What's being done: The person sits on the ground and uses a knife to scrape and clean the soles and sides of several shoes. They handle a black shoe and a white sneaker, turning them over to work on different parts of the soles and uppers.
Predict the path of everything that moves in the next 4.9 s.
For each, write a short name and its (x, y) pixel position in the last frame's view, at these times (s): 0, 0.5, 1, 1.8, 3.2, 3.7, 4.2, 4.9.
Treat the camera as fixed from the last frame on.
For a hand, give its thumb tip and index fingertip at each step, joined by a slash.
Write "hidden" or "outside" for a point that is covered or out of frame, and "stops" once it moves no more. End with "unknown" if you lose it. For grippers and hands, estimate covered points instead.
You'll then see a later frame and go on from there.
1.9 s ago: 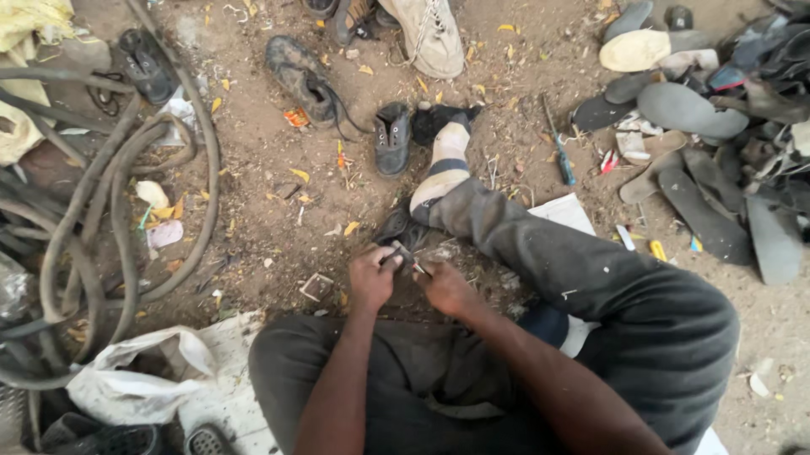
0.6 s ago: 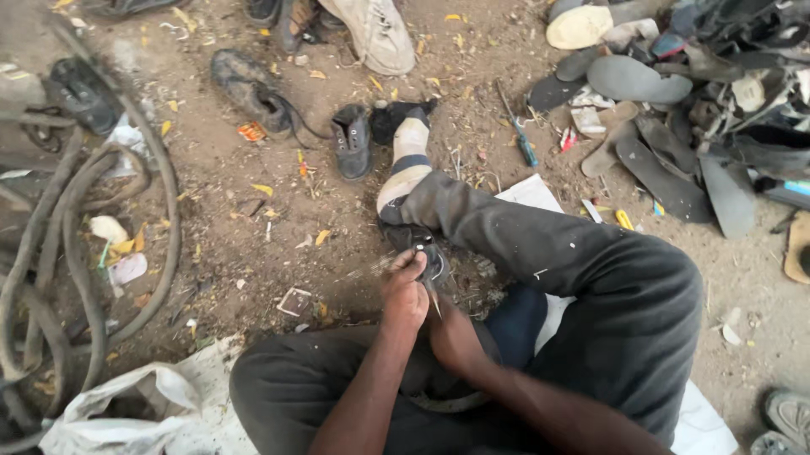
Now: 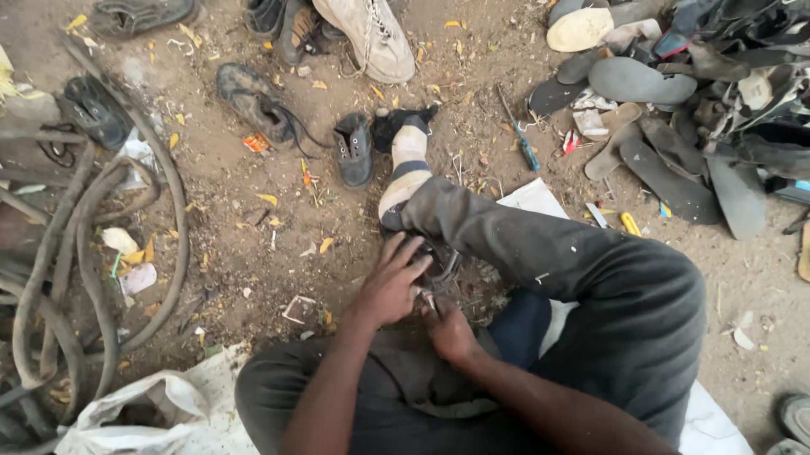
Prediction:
knife: (429, 301) (435, 272) (414, 272) (406, 284) (430, 319) (427, 321) (433, 275) (395, 250)
black leather shoe: (428, 259) (370, 272) (377, 262) (368, 258) (402, 253) (401, 257) (367, 268) (384, 277)
left hand: (413, 281)/(423, 259) (424, 254)/(413, 253) (395, 237)/(393, 239) (380, 260)/(374, 237) (403, 256)/(401, 261) (387, 254)/(394, 256) (367, 271)/(314, 245) (391, 254)/(386, 254)
right hand: (424, 304)/(424, 303) (438, 283)/(441, 281) (411, 281)/(416, 277) (413, 316)/(414, 309) (430, 339)/(437, 332) (425, 335)/(435, 329) (442, 304)/(442, 287) (414, 286)/(414, 283)

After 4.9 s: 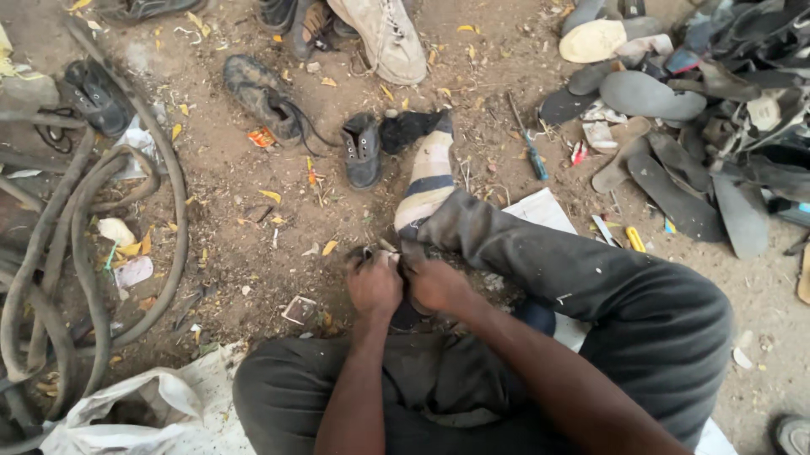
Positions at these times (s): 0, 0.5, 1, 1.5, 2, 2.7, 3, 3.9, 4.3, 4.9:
knife: (397, 253) (409, 307) (440, 303) (429, 315) (446, 283) (447, 283) (428, 312) (436, 286) (437, 294) (421, 282)
black leather shoe: (386, 281) (384, 311) (355, 247) (322, 281) hidden hidden hidden hidden hidden hidden
dusty black lace-up shoe: (263, 99) (263, 99) (263, 99) (263, 99) (263, 99) (263, 99) (267, 100) (352, 237) (370, 235) (375, 242)
left hand: (394, 257)/(389, 257) (367, 283)/(358, 290) (362, 249)/(340, 242) (337, 263)/(313, 257) (413, 231)/(380, 247) (217, 383)/(221, 349) (312, 136)/(280, 118) (342, 270)/(332, 266) (368, 261)/(362, 258) (372, 275)/(372, 267)
right hand: (415, 291)/(415, 287) (432, 336)/(426, 323) (446, 318)/(447, 310) (438, 334)/(431, 320) (455, 308)/(455, 291) (454, 314)/(455, 294) (439, 331)/(441, 315) (444, 315)/(445, 295) (444, 325)/(444, 302) (436, 301)/(438, 283)

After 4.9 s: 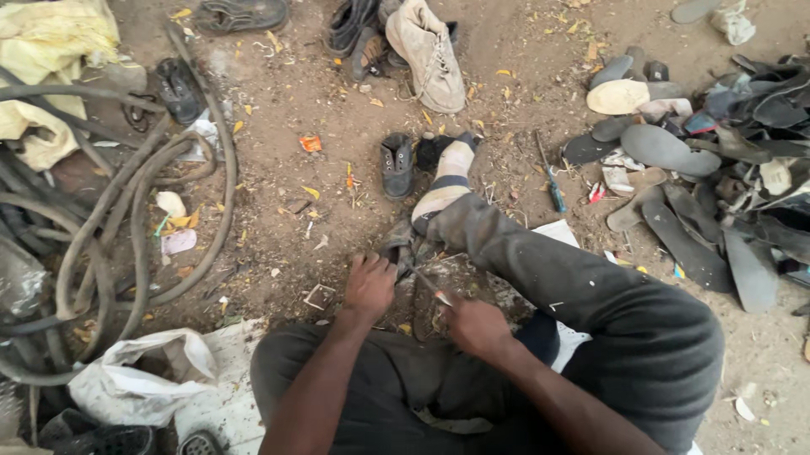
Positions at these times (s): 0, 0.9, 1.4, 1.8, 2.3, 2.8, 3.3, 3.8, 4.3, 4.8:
knife: (435, 291) (422, 301) (414, 295) (419, 297) (421, 329) (447, 332) (437, 337) (470, 321) (462, 329) (461, 308)
dusty black lace-up shoe: (397, 248) (402, 247) (405, 252) (412, 258) (421, 267) (446, 273) (452, 281) (469, 268) (476, 273) (381, 274)
left hand: (390, 278)/(391, 271) (393, 280)/(394, 273) (398, 284)/(399, 279) (408, 288)/(406, 279) (420, 294)/(421, 287) (445, 294)/(443, 285) (441, 310)/(443, 302) (489, 294)/(480, 288) (477, 294)/(475, 281) (436, 283)/(431, 284)
right hand: (447, 310)/(451, 294) (429, 322)/(435, 296) (419, 318)/(425, 310) (425, 319)/(423, 321) (421, 350)/(421, 337) (438, 349)/(442, 343) (427, 335)/(424, 339) (454, 349)/(456, 343) (453, 344)/(453, 353) (455, 319)/(458, 307)

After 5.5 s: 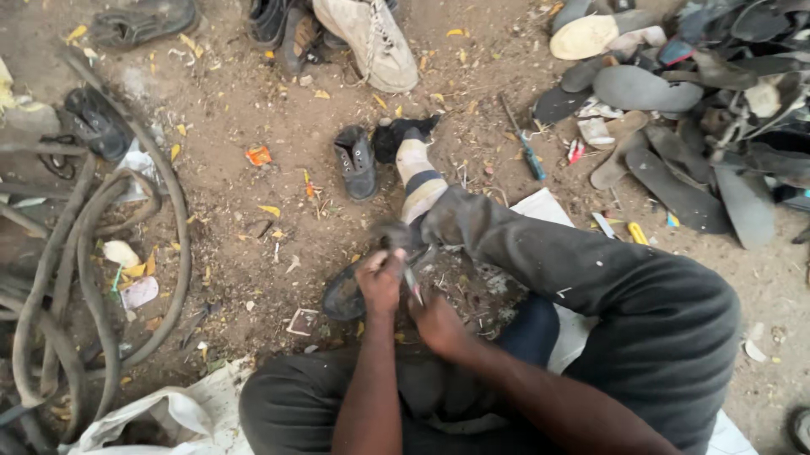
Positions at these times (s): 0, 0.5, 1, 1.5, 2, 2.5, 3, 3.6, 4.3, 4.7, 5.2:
knife: (414, 288) (411, 338) (443, 294) (415, 302) (401, 328) (425, 320) (431, 359) (426, 362) (421, 271) (420, 301) (395, 355)
dusty black lace-up shoe: (358, 281) (355, 267) (403, 248) (392, 255) (387, 253) (395, 249) (390, 264) (367, 264) (375, 249) (368, 254) (272, 313)
left hand: (403, 250)/(391, 265) (364, 251)/(354, 240) (433, 264)/(410, 251) (396, 254)/(399, 256) (387, 245)/(381, 249) (422, 286)/(406, 299) (405, 285)/(408, 282) (359, 282)/(326, 264) (395, 249)/(386, 256) (389, 253)/(385, 255) (250, 284)/(247, 285)
right hand: (411, 298)/(416, 297) (418, 362)/(429, 356) (449, 307)/(448, 294) (413, 322)/(417, 320) (398, 345)/(398, 337) (436, 348)/(425, 335) (429, 376)/(434, 383) (446, 371)/(447, 371) (426, 288)/(425, 275) (419, 304)/(418, 289) (425, 383)/(416, 368)

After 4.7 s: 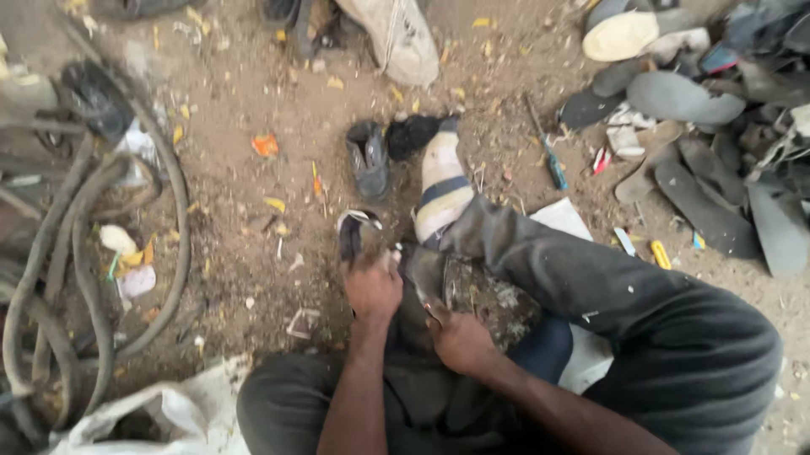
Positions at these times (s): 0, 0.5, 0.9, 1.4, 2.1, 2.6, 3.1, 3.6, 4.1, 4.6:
knife: (425, 306) (396, 360) (436, 311) (417, 291) (433, 281) (447, 273) (451, 274) (434, 288) (443, 283) (452, 288)
dusty black lace-up shoe: (373, 250) (272, 308) (381, 259) (371, 257) (631, 94) (729, 150) stops
small black shoe with metal eyelets: (368, 159) (368, 159) (368, 159) (368, 159) (368, 159) (368, 159) (368, 159) (375, 165) (399, 257) (400, 255)
dark stitched shoe sole: (423, 284) (423, 284) (423, 284) (423, 284) (423, 284) (409, 293) hidden hidden hidden hidden
left hand: (397, 255)/(392, 257) (250, 282)/(248, 281) (410, 265)/(381, 254) (392, 298)/(394, 264) (649, 224)/(666, 163) (384, 298)/(371, 305) (240, 414)/(210, 414) (358, 162)/(358, 155) (418, 267)/(401, 258) (395, 283)/(392, 275)
right hand: (424, 309)/(423, 293) (425, 393)/(417, 375) (450, 336)/(448, 319) (432, 312)/(427, 296) (459, 312)/(451, 304) (463, 303)/(455, 298) (465, 308)/(461, 312) (450, 317)/(449, 312) (461, 319)/(454, 316) (461, 310)/(465, 286)

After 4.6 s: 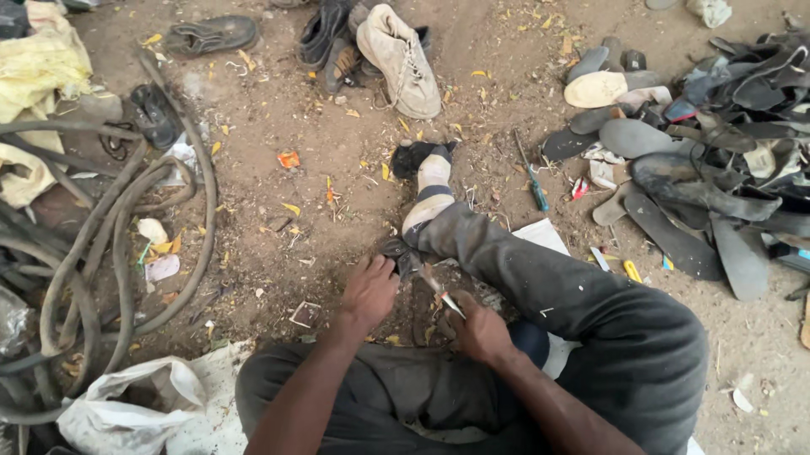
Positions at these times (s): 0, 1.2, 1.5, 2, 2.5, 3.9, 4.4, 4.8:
knife: (443, 294) (413, 309) (415, 306) (409, 301) (417, 319) (422, 330) (431, 329) (441, 312)
small black shoe with metal eyelets: (397, 258) (393, 266) (396, 263) (400, 265) (409, 274) (434, 285) (428, 277) (391, 284)
left hand: (391, 286)/(390, 279) (375, 280)/(377, 277) (390, 292)/(389, 283) (393, 285)/(391, 284) (407, 292)/(404, 289) (440, 280)/(436, 280) (416, 294)/(418, 291) (422, 270)/(412, 277)
right hand: (450, 315)/(455, 295) (423, 336)/(419, 311) (421, 321)/(424, 302) (415, 322)/(419, 305) (412, 342)/(415, 340) (416, 342)/(418, 335) (431, 346)/(435, 346) (437, 321)/(447, 322)

